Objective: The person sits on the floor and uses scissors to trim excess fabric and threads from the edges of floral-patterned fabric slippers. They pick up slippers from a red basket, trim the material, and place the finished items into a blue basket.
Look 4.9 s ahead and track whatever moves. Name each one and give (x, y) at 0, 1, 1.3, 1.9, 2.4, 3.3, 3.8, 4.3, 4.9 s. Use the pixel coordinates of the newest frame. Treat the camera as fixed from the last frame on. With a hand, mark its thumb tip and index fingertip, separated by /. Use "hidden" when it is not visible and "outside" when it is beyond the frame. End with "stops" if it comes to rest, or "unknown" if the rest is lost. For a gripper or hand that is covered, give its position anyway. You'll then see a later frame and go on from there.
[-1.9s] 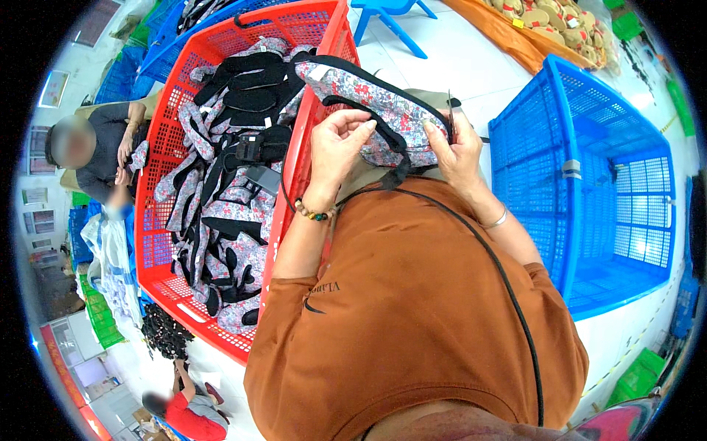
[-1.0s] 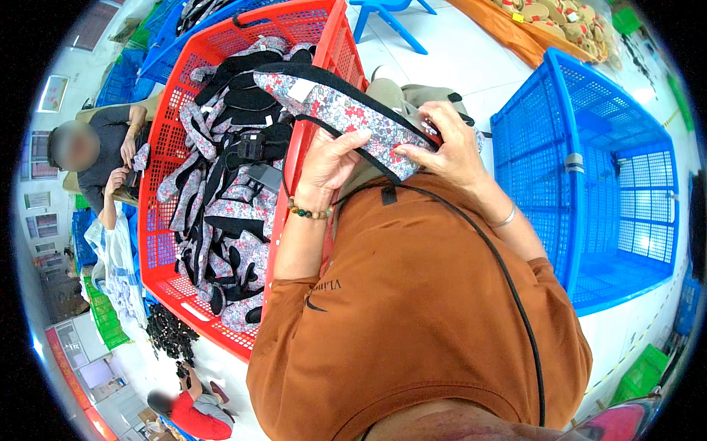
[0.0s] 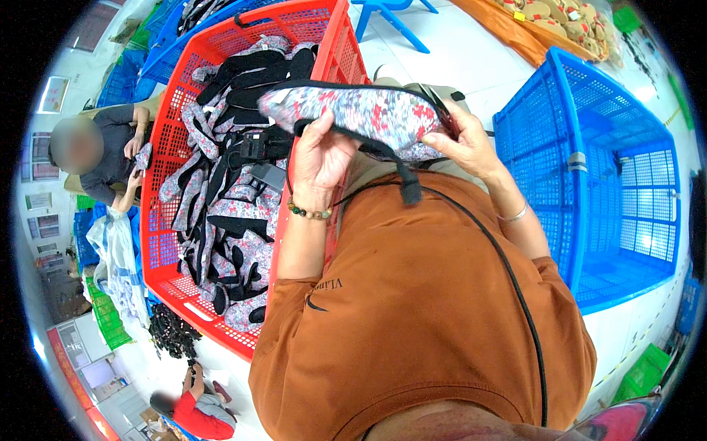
floral slipper with black sole: (356, 116) (372, 108) (369, 111) (356, 119) (351, 120) (351, 122) (352, 121) (361, 124) (376, 117)
small red-handled scissors: (440, 110) (423, 133) (419, 135) (425, 137) (425, 136) (428, 130) (416, 132) (418, 136) (424, 134)
left hand: (333, 114)/(342, 100) (359, 115)/(363, 120) (362, 116)/(366, 123) (366, 126)/(384, 127) (374, 127)/(381, 121) (367, 120)/(378, 115) (367, 121)/(378, 114) (370, 118)/(385, 118) (364, 112)/(380, 102)
right hand: (423, 132)/(425, 112) (422, 151)/(441, 132) (419, 155)/(438, 137) (418, 152)/(438, 144) (421, 155)/(435, 143) (433, 125)/(442, 135) (414, 149)/(434, 140) (414, 155)/(433, 144) (419, 148)/(439, 140)

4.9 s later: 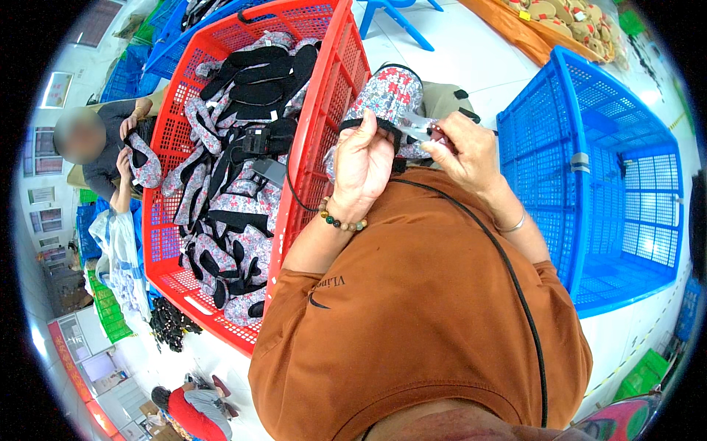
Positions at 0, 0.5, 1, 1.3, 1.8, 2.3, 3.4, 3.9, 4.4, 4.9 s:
floral slipper with black sole: (378, 112) (386, 113) (375, 112) (377, 110) (382, 111) (399, 138) (394, 85) (393, 108) (384, 122) (375, 124)
small red-handled scissors: (426, 131) (417, 130) (419, 129) (406, 130) (423, 113) (443, 89) (462, 89) (459, 111) (510, 72) (471, 84)
left hand: (366, 108)/(382, 98) (367, 108)/(386, 96) (337, 103)/(361, 83) (349, 106)/(366, 88) (355, 105)/(373, 87) (392, 153)/(400, 111) (394, 132)/(378, 88) (384, 147)/(385, 98) (377, 161)/(374, 119) (365, 153)/(380, 113)
right hand: (421, 145)/(442, 137) (412, 146)/(431, 139) (412, 146)/(430, 130) (400, 148)/(420, 130) (407, 130)/(423, 124) (450, 95)/(437, 115) (426, 110)/(434, 101) (438, 103)/(447, 89) (476, 80)/(477, 80) (437, 94)/(444, 96)

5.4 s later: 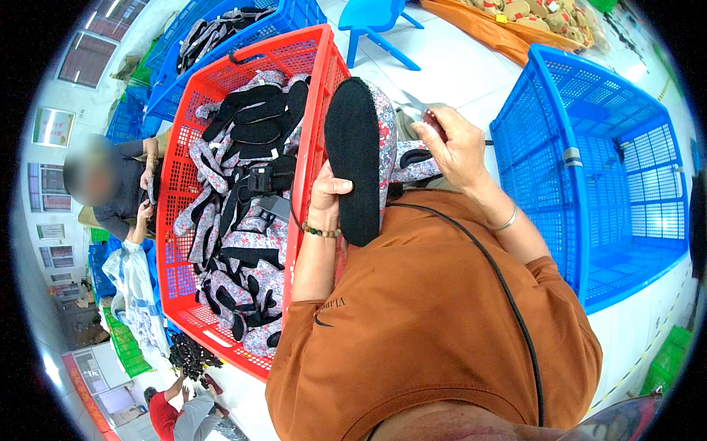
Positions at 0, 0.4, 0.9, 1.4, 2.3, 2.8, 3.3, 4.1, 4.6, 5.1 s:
floral slipper with black sole: (360, 157) (357, 157) (354, 157) (364, 170) (402, 171) (403, 158) (404, 166) (379, 152) hidden hidden
floral slipper with black sole: (413, 163) (413, 163) (413, 163) (413, 163) (413, 163) (413, 163) (413, 163) (413, 163) (413, 163) (427, 158)
small red-handled scissors: (423, 114) (419, 111) (406, 137) (409, 155) (411, 133) (396, 107) (382, 118) (443, 80) (466, 87) (471, 121)
left hand: (351, 187)/(362, 144) (348, 165)/(360, 136) (335, 138)/(359, 126) (337, 140)/(364, 131) (352, 151)/(351, 133) (372, 134)/(347, 103) (349, 148)/(359, 144) (326, 127)/(333, 110) (353, 119)/(354, 112) (420, 163)/(410, 147)
right hand: (414, 130)/(427, 119) (418, 119)/(429, 117) (398, 149)/(405, 148) (406, 163)/(389, 141) (400, 151)/(406, 139) (388, 120)/(395, 117) (381, 136)/(383, 143) (437, 99)/(430, 101) (457, 100)/(451, 101) (464, 127)/(475, 132)

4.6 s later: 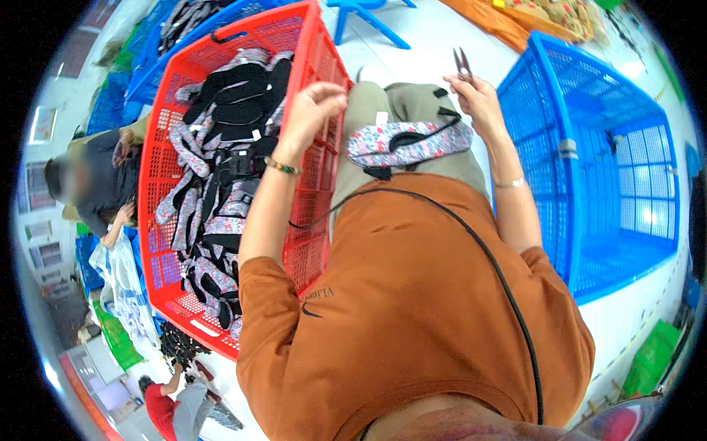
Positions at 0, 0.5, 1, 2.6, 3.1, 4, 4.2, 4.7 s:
floral slipper with black sole: (409, 143) (418, 141) (410, 147) (353, 204) (364, 212) (366, 217) (368, 212) (368, 204)
small red-handled scissors: (463, 69) (464, 103) (449, 108) (409, 159) (410, 164) (404, 168) (415, 143) (417, 134)
left hand: (340, 99)/(341, 91) (409, 145)/(399, 128) (439, 146)/(425, 132) (356, 182)/(376, 161) (371, 186)/(384, 172) (375, 189)/(389, 174) (375, 187)/(393, 171) (374, 183)/(385, 163)
right hand: (452, 81)/(445, 83) (457, 109)/(468, 115) (442, 124)/(443, 126) (414, 173)/(430, 159) (415, 176)/(428, 159) (414, 178)/(432, 164) (417, 153)/(434, 146) (403, 145)/(407, 137)

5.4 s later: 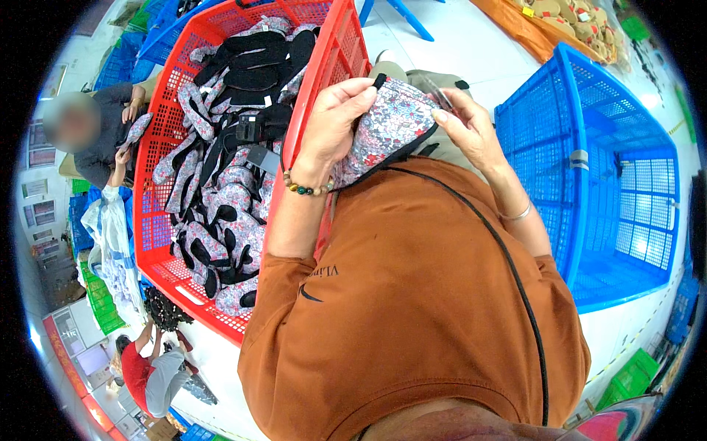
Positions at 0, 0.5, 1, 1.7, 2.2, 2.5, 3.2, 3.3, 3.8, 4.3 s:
floral slipper with black sole: (384, 128) (410, 118) (410, 106) (408, 105) (411, 105) (411, 105) (360, 88) (310, 87) (222, 143) (213, 221)
small red-handled scissors: (441, 97) (469, 82) (453, 77) (448, 75) (452, 75) (452, 76) (454, 68) (451, 76) (427, 145) (505, 130)
long black cable: (500, 243) (500, 243) (500, 243) (500, 243) (500, 243) (500, 243) (500, 243) (500, 243) (465, 197) (507, 152)
left hand: (372, 94)/(386, 83) (392, 127)/(389, 96) (399, 121)/(394, 75) (397, 116)/(387, 76) (400, 116)/(390, 76) (398, 117)/(390, 76) (363, 81)/(357, 59) (317, 65)/(293, 35) (188, 136)/(180, 129) (186, 245)/(215, 176)
right hand: (433, 113)/(428, 100) (445, 97)/(442, 84) (434, 90)/(432, 79) (433, 83)/(436, 89) (436, 84)/(435, 88) (435, 84)/(433, 85) (437, 84)/(430, 78) (434, 88)/(428, 83) (430, 161)/(429, 162) (481, 142)/(479, 137)

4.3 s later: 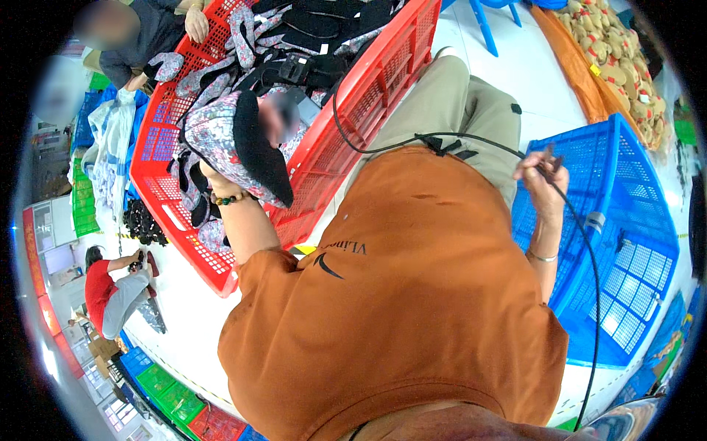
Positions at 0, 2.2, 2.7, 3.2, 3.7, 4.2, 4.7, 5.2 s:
small red-handled scissors: (549, 168) hidden hidden hidden (616, 112) (501, 117) (480, 125) (479, 123)
black device in strapped pouch: (296, 71) hidden (179, 123) (198, 163) (218, 171) (236, 192) stops
grey power bank: (300, 112) (300, 112) (300, 112) (300, 112) (300, 112) (300, 112) (305, 116) (224, 132)
long black cable: (558, 190) hidden hidden (234, 240) (257, 240) (252, 226) stops
left hand: (201, 162)/(255, 101) (196, 58)/(174, 38) (191, 128)/(160, 119) (214, 174)/(186, 162) (232, 186)/(209, 162) (226, 147)/(227, 132) (293, 126)/(294, 106) (230, 152)/(210, 137)

